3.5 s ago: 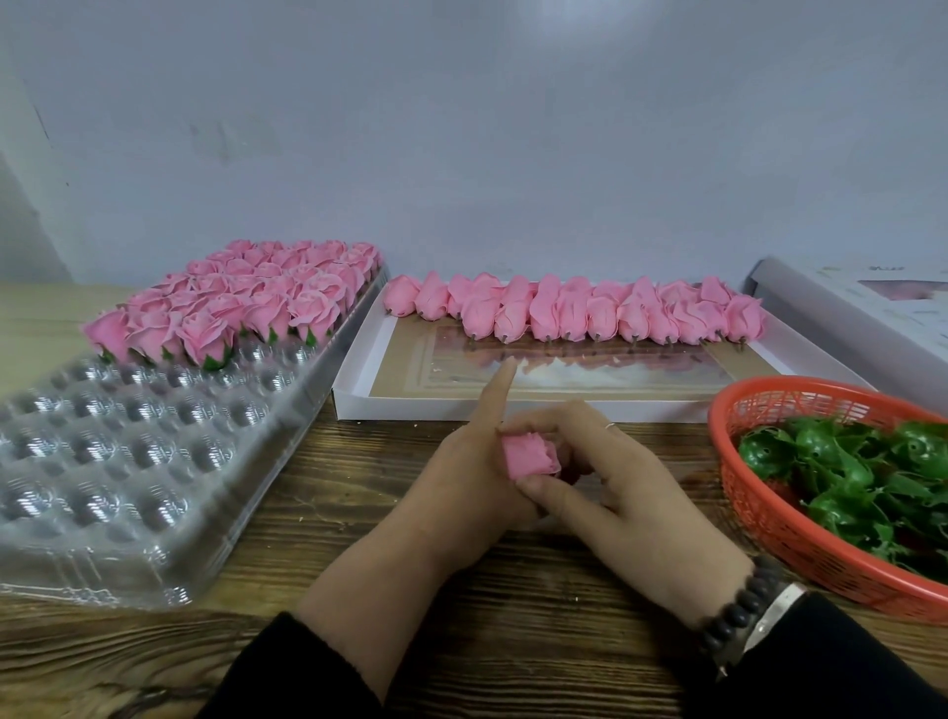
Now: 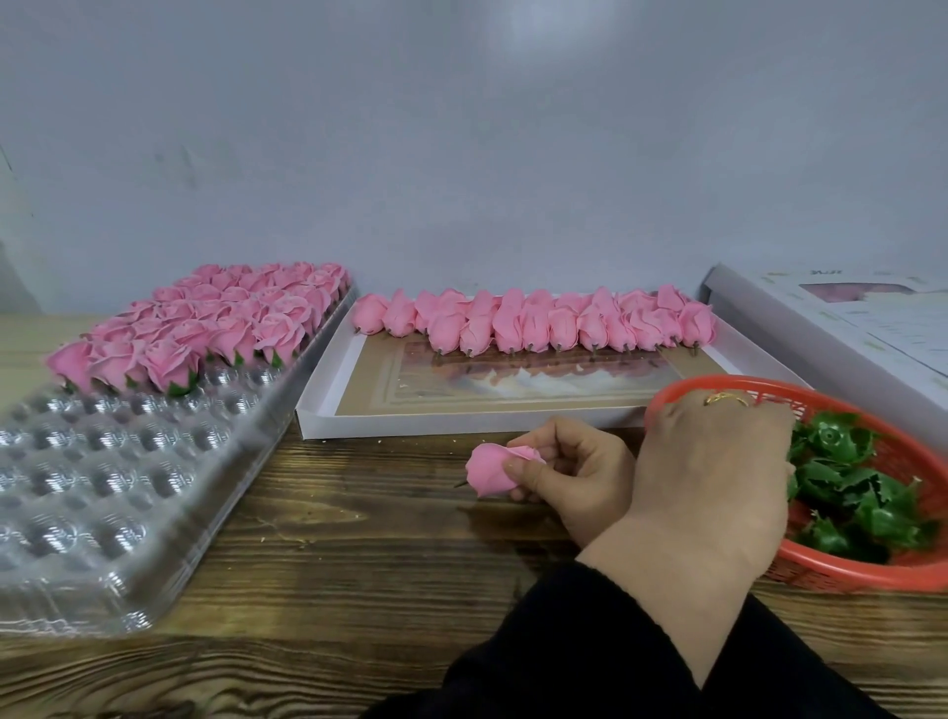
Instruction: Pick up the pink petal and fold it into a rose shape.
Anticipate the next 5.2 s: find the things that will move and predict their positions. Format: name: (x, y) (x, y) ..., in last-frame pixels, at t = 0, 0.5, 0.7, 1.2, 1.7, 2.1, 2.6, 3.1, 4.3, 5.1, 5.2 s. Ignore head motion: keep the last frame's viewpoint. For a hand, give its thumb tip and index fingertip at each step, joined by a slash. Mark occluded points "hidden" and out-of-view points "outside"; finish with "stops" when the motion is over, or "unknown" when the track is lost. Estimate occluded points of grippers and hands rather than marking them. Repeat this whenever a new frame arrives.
pink foam rose: (496, 468) (495, 474) (496, 474) (509, 446) (505, 428) (511, 432) (511, 433) (507, 441) (433, 442) stops
green plastic calyx: hidden hidden hidden (403, 425) (458, 430) (470, 436) (473, 440) (482, 453) (472, 468) stops
right hand: (502, 463)/(508, 455) (500, 467)/(505, 457) (501, 467)/(505, 457) (516, 447)/(534, 450) (509, 433)/(515, 418) (510, 442)/(516, 436) (513, 445)/(508, 435) (509, 455)/(499, 440) (442, 492)/(458, 453) (438, 484)/(448, 467) (435, 502)/(454, 452)

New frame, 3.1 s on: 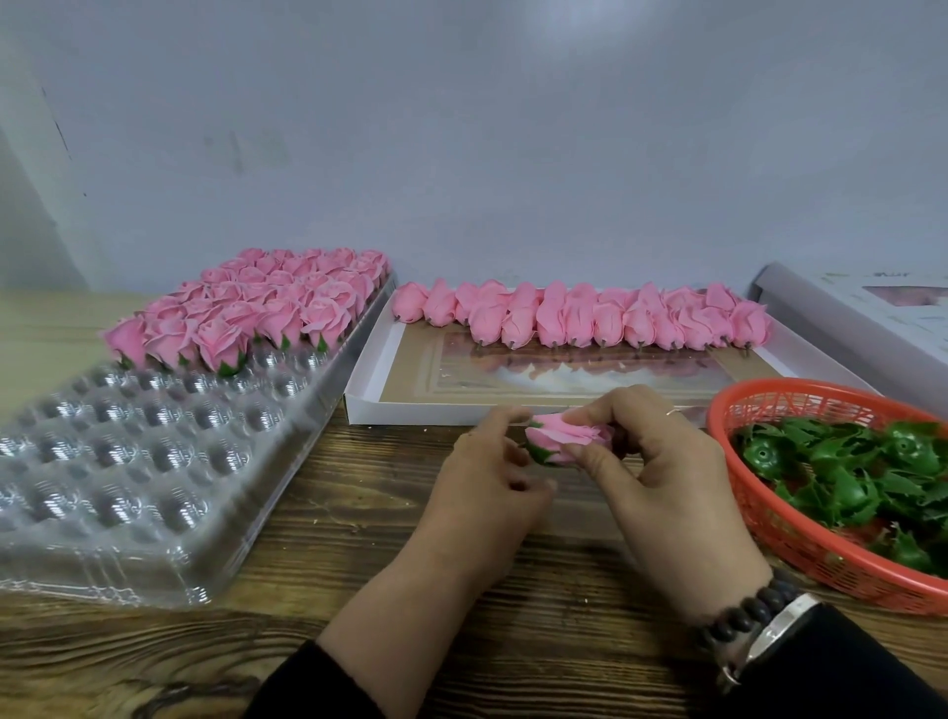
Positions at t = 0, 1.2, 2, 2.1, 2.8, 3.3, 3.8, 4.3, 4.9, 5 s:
pink foam rose: (564, 436) (493, 433) (492, 432) (491, 432) (503, 435) (540, 469) (541, 476) (541, 467) (553, 483) (552, 479)
green plastic calyx: (538, 446) (532, 461) (532, 459) (529, 464) hidden hidden hidden hidden hidden hidden
left hand: (558, 476)/(554, 413) (545, 397)/(572, 402) (550, 404)/(566, 419) (541, 401)/(555, 427) (550, 439)/(549, 459) (585, 496)/(575, 438) (580, 494)/(569, 470) (569, 493)/(576, 502) (595, 461)/(611, 458) (595, 461)/(617, 464)
right hand: (566, 450)/(561, 434) (499, 484)/(520, 446) (500, 476)/(509, 459) (493, 494)/(513, 444) (525, 452)/(535, 396) (521, 464)/(535, 469) (522, 472)/(533, 481) (513, 463)/(504, 451) (534, 420)/(493, 442) (529, 433)/(493, 449)

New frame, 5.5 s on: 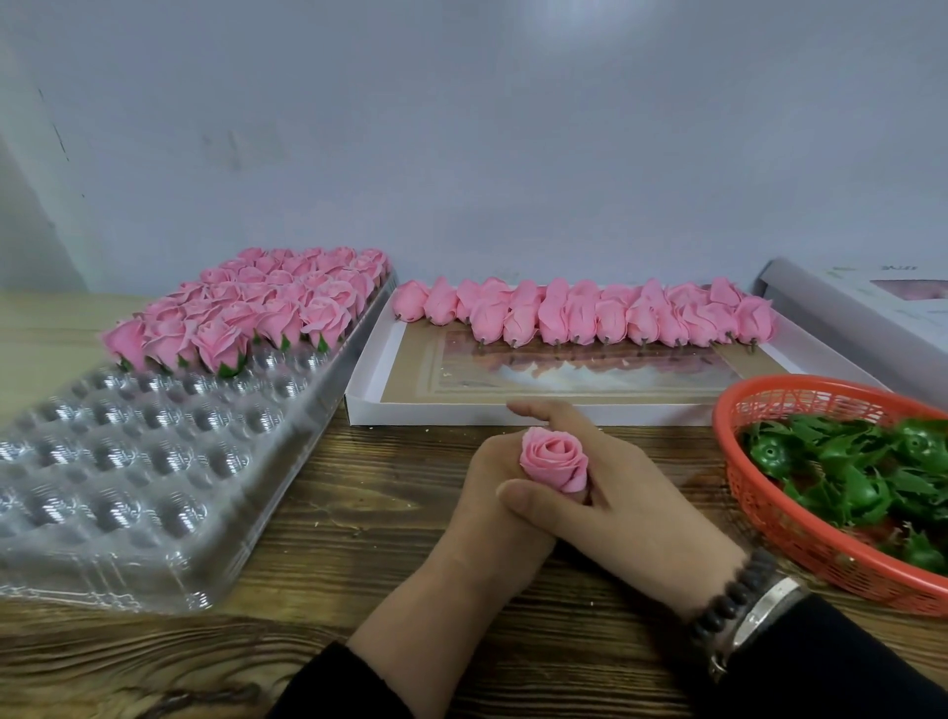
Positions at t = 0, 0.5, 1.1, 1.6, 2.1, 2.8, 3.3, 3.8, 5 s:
pink foam rose: (552, 460) (557, 459) (562, 458) (562, 478) (561, 455) (551, 469) (569, 454) (569, 447) (573, 478)
left hand: (590, 474)/(607, 489) (582, 462)/(605, 453) (602, 477)/(608, 503) (615, 465)/(641, 473) (594, 464)/(609, 478) (600, 451)/(631, 451) (612, 472)/(629, 497) (590, 453)/(616, 455) (589, 478)/(613, 443)
right hand: (501, 499)/(496, 397) (541, 422)/(483, 425) (497, 485)/(491, 401) (544, 406)/(498, 406) (505, 484)/(496, 415) (531, 415)/(481, 423) (519, 494)/(507, 385) (518, 435)/(496, 387) (510, 460)/(461, 441)

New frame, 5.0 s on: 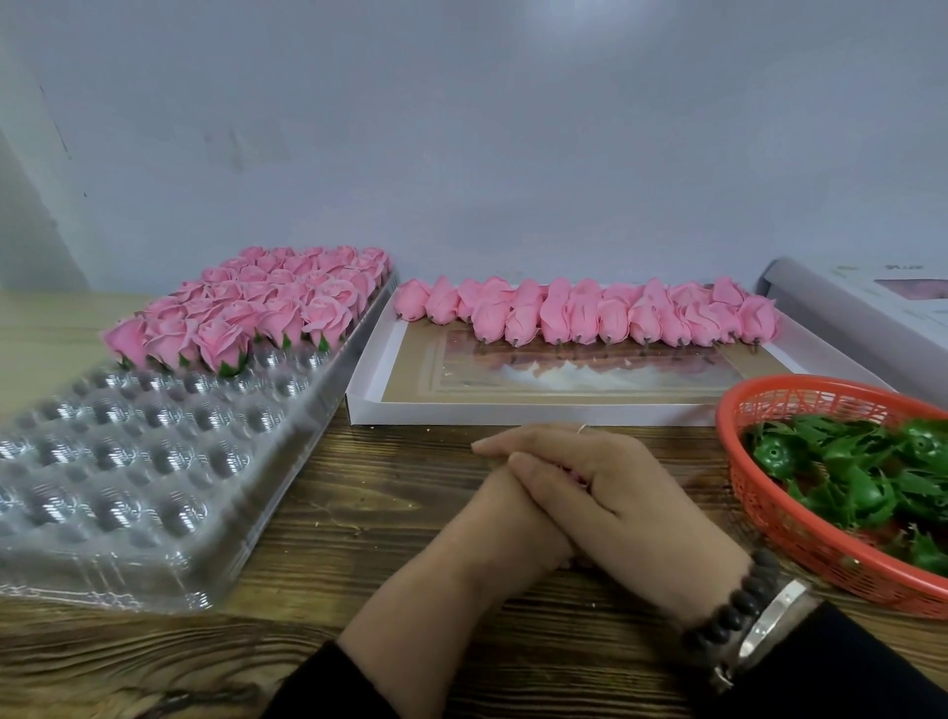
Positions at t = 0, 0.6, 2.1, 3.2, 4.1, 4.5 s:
pink foam rose: (575, 479) hidden (566, 472) (561, 452) (562, 450) (470, 412)
left hand: (591, 479)/(615, 443) (570, 451)/(613, 470) (594, 491)/(603, 519) (600, 456)/(604, 474) (600, 466)/(609, 479) (529, 405)/(529, 436)
right hand: (512, 460)/(462, 441) (541, 435)/(498, 400) (508, 479)/(477, 403) (519, 466)/(515, 372) (522, 472)/(504, 389) (525, 451)/(535, 407)

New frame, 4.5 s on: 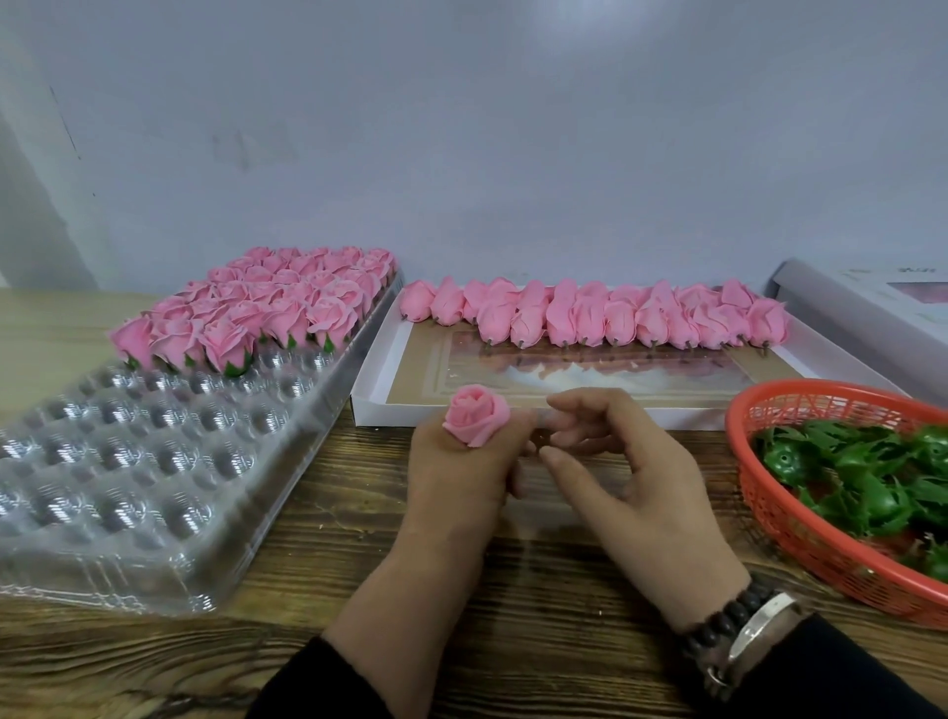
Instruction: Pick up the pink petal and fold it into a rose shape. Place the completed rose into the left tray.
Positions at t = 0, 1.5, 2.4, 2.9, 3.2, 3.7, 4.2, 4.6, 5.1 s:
pink foam rose: (476, 415) (530, 426) (532, 425) (503, 406) (338, 295) (266, 329) (271, 340) stops
left hand: (535, 408)/(536, 440) (608, 439)/(600, 421) (576, 439)/(537, 389) (540, 419)/(521, 393) (380, 300)/(348, 278) (287, 343)/(265, 321) (287, 360)/(269, 345) (282, 350)/(270, 348) (320, 309)/(301, 287)
right hand: (532, 455)/(542, 410) (526, 477)/(549, 441) (532, 474)/(555, 429) (532, 463)/(539, 427) (542, 461)/(539, 443) (542, 470)/(533, 449) (549, 467)/(530, 446) (550, 470)/(532, 449) (559, 454)/(545, 445)

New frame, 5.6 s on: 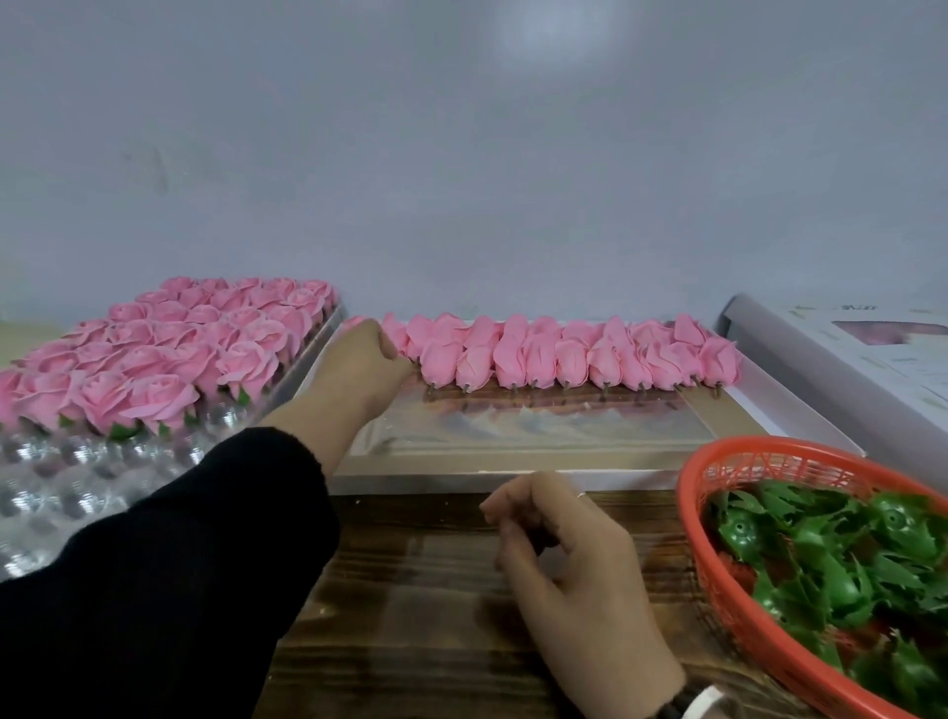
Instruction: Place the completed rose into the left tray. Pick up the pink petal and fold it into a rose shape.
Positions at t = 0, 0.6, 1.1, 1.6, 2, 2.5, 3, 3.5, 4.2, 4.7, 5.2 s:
pink foam rosebud: (438, 363) (446, 370) (457, 379) (472, 503) (503, 531) (475, 557) (423, 523) (455, 527) (448, 534) (471, 542) (492, 578)
left hand: (403, 356)/(394, 363) (448, 348)/(439, 358) (460, 373)/(449, 386) (496, 507)/(461, 508) (531, 538)/(497, 535) (537, 590)/(521, 534) (497, 484)/(494, 509) (537, 504)/(533, 534) (540, 516)/(533, 522) (522, 551)/(503, 467) (545, 620)/(492, 413)
right hand: (498, 527)/(475, 527) (502, 523)/(484, 503) (493, 513)/(480, 514) (489, 524)/(467, 531) (502, 507)/(492, 501) (461, 541)/(461, 562) (458, 603)/(494, 538) (452, 591)/(464, 552) (445, 605)/(454, 598) (459, 592)/(433, 493) (454, 607)/(462, 589)

